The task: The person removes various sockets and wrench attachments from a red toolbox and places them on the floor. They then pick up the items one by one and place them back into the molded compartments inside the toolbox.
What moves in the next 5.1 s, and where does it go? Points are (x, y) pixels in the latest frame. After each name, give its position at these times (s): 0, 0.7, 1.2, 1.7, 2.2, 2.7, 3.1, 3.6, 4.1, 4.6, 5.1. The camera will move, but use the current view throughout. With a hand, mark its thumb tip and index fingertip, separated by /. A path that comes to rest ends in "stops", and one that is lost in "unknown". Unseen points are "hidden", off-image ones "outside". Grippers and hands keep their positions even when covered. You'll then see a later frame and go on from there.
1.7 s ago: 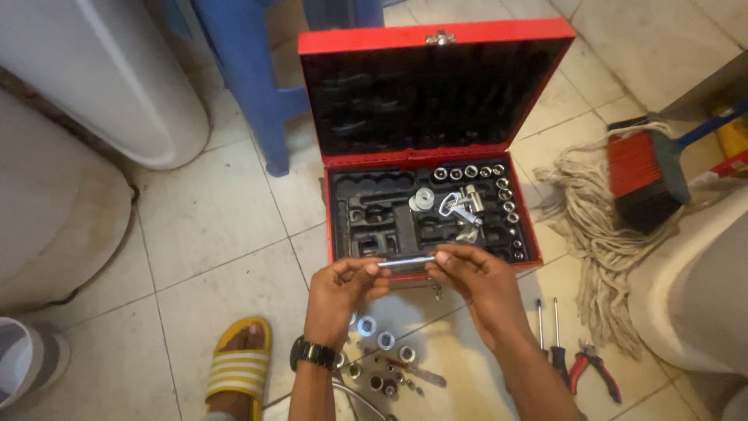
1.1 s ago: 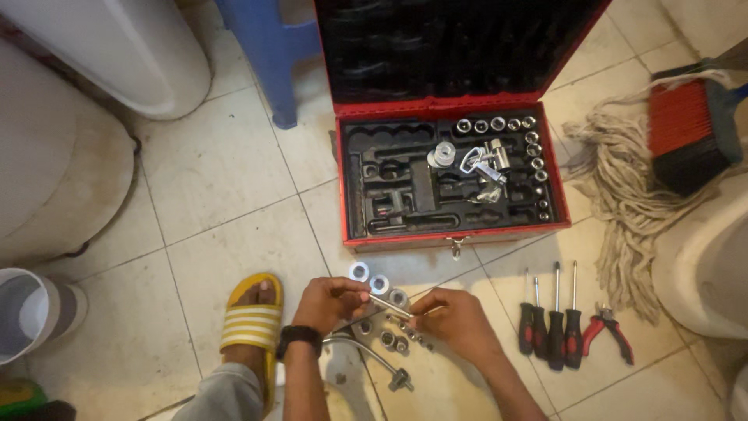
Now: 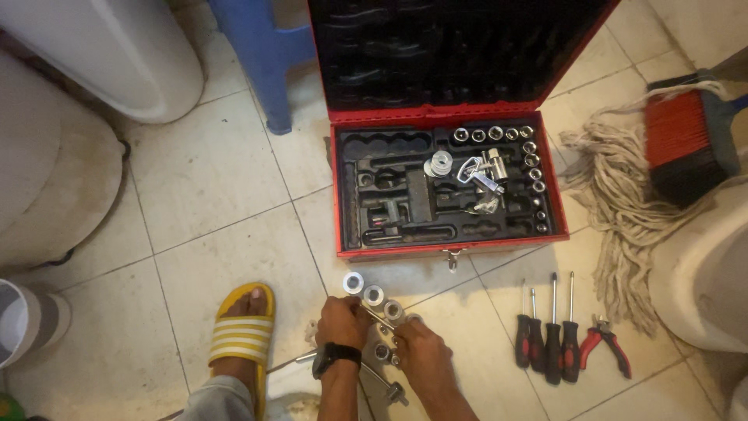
silver loop-handled socket key: (479, 175) (479, 175) (474, 165) (478, 168) (480, 214) (435, 296) (434, 290) (431, 302) (433, 301) (429, 302) (425, 303)
left hand: (362, 308)/(357, 302) (316, 252)/(312, 253) (422, 227)/(423, 215) (418, 226)/(414, 210) (463, 245)/(459, 223) (414, 313)/(421, 303) (419, 300)/(424, 285) (421, 306)/(424, 292) (426, 308)/(430, 293) (447, 303)/(448, 294) (426, 229)/(432, 218)
right hand: (398, 339)/(395, 330) (456, 256)/(457, 248) (482, 181)/(484, 169) (487, 179)/(503, 165) (489, 225)/(485, 217) (448, 300)/(448, 299) (447, 293)/(451, 288) (441, 307)/(445, 312) (436, 318)/(451, 316) (495, 183)/(494, 175) (439, 155)/(430, 141)

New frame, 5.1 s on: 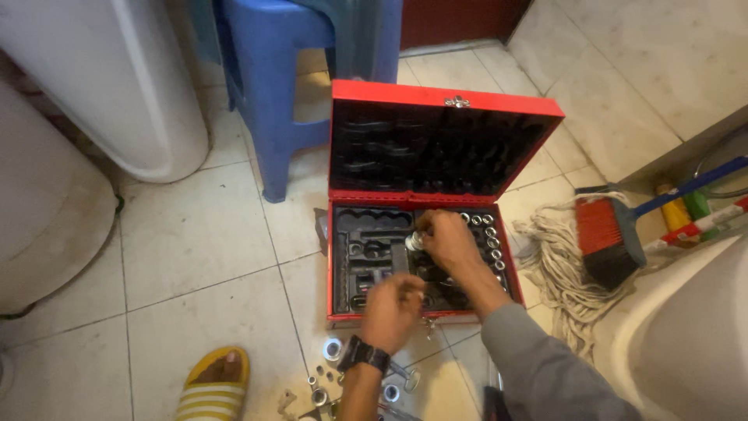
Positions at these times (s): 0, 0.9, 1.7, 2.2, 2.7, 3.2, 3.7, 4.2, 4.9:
flat metal washer: (415, 241) (417, 240) (456, 349) (435, 392) (427, 391) (427, 391) (427, 391) (427, 391) hidden
flat metal washer: hidden hidden (422, 240) (422, 240) (422, 240) (418, 239) (414, 240) (445, 243) (436, 393)
left hand: (415, 299)/(420, 289) (417, 270)/(409, 238) (409, 271)/(413, 260) (405, 277)/(413, 264) (407, 273)/(413, 262) stops
right hand: (425, 237)/(418, 225) (425, 243)/(423, 224) (452, 364)/(453, 342) (433, 397)/(435, 383) (472, 341)/(480, 336) (421, 240)/(429, 228) (419, 240)/(423, 233) (431, 243)/(445, 228) (432, 397)/(436, 384)

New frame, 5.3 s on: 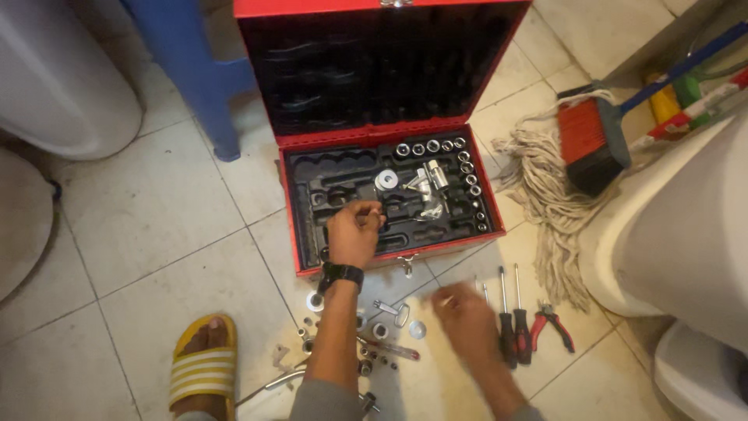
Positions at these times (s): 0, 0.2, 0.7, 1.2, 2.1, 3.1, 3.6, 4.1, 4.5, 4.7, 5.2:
flat metal washer: (387, 179) (387, 179) (381, 180) (380, 178) (419, 330) (413, 329) (413, 329) (413, 329) (413, 329) hidden hidden
flat metal washer: hidden hidden hidden hidden (386, 179) (386, 179) (382, 177) (407, 182) (424, 320) (416, 327) (414, 328)
right hand: (431, 300)/(438, 293) (447, 233)/(458, 231) (382, 182)/(384, 165) (379, 175)/(384, 158) (418, 334)/(416, 318) (389, 188)/(390, 166) (380, 183)/(383, 161) (401, 191)/(412, 163) (421, 327)/(428, 308) (414, 330)/(417, 314) (418, 321)/(423, 305)

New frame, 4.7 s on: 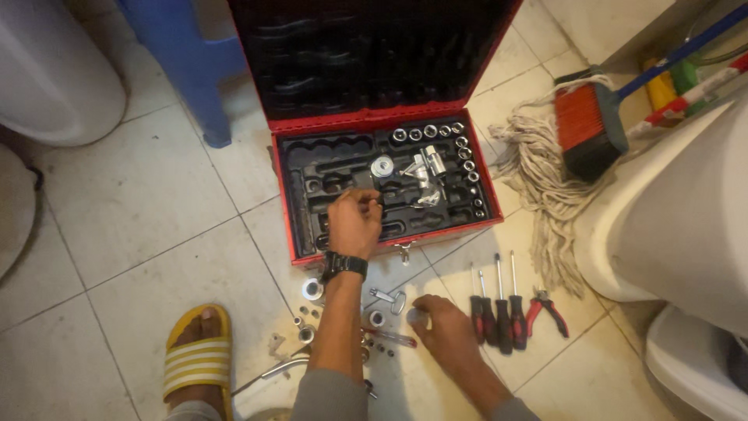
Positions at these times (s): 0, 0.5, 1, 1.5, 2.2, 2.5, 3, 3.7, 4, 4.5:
flat metal washer: (382, 166) (382, 166) (382, 166) (376, 165) (415, 206) (421, 302) (415, 318) stops
left hand: (373, 202)/(375, 195) (374, 200)/(376, 195) (375, 199)/(376, 193) (372, 200)/(375, 192) (373, 199)/(374, 193) (374, 199)/(376, 194) (375, 201)/(376, 195) (374, 200)/(376, 194) (371, 194)/(374, 180) (378, 171)/(378, 159)
right hand: (413, 318)/(416, 303) (416, 310)/(422, 294) (392, 174)/(397, 156) (379, 169)/(384, 150) (415, 221)/(426, 195) (416, 308)/(425, 290) (415, 326)/(417, 310) (387, 174)/(390, 153) (383, 167)/(388, 145) (382, 167)/(386, 145)

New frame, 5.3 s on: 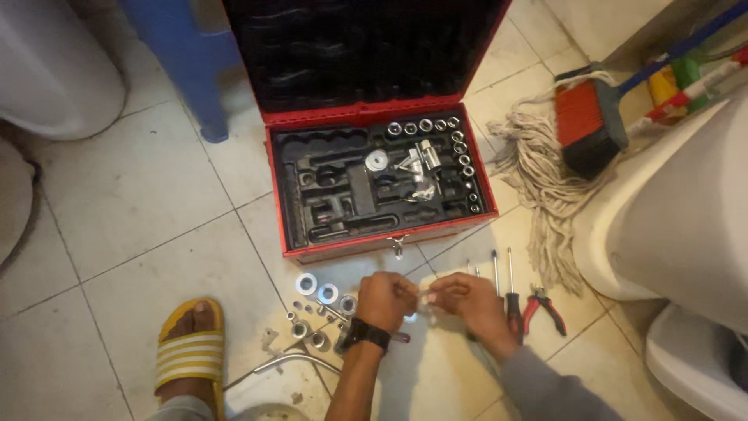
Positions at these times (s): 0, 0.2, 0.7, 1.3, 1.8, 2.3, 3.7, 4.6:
flat metal washer: (422, 299) (414, 306) (403, 310) (403, 310) (403, 310) (403, 310) hidden hidden
flat metal washer: (376, 160) (376, 160) (376, 160) (376, 160) (370, 160) (397, 155) (409, 307) (397, 306)
left hand: (411, 292)/(412, 292) (401, 300)/(404, 301) (404, 306)/(401, 297) (351, 169)/(352, 158) (363, 176)/(364, 155) (374, 157)/(369, 145) (398, 308)/(398, 306) (362, 173)/(361, 156)
right hand: (433, 297)/(432, 288) (421, 304)/(422, 296) (429, 290)/(428, 284) (375, 155)/(376, 141) (368, 154)/(369, 141) (410, 153)/(415, 145) (422, 305)/(424, 300) (372, 153)/(372, 140)

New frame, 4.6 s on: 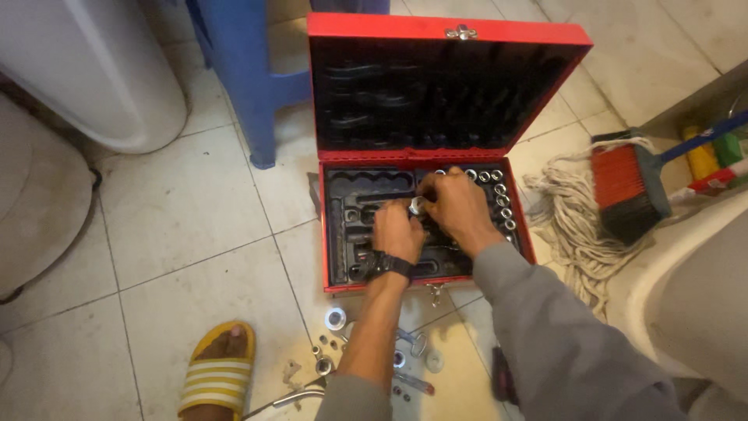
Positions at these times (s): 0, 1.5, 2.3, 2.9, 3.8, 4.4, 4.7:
flat metal washer: (416, 206) (490, 315) (438, 356) (436, 356) stops
left hand: (409, 222)/(410, 205) (485, 317)/(484, 305) (429, 354)/(437, 344) (466, 340)/(462, 343) (417, 223)/(413, 203) stops
right hand: (422, 204)/(423, 192) (507, 315)/(504, 300) (449, 355)/(446, 347) (487, 341)/(483, 342) (427, 198)/(427, 194) stops

